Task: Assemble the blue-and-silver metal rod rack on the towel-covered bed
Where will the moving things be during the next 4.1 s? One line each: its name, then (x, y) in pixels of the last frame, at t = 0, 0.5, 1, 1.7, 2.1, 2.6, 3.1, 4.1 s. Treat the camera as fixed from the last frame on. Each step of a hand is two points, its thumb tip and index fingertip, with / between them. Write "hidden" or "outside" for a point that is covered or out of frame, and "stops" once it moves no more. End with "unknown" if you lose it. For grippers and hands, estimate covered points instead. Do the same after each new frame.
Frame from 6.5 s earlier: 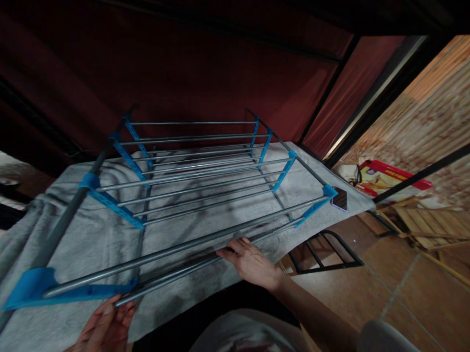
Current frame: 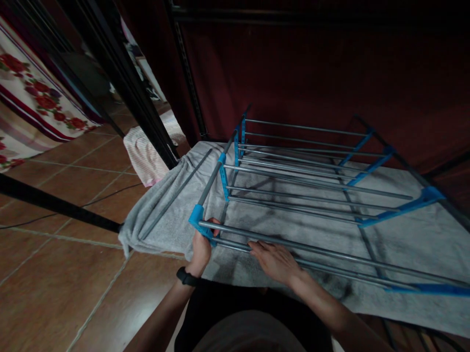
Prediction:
blue-and-silver metal rod rack: hidden (303, 194) (296, 189) (294, 190) (291, 189) (291, 183) (287, 180) (284, 180)
right hand: (252, 253)/(246, 245) (276, 240)/(268, 232) (275, 207)/(266, 199) (262, 194)/(256, 190) (268, 200)/(259, 189) unknown

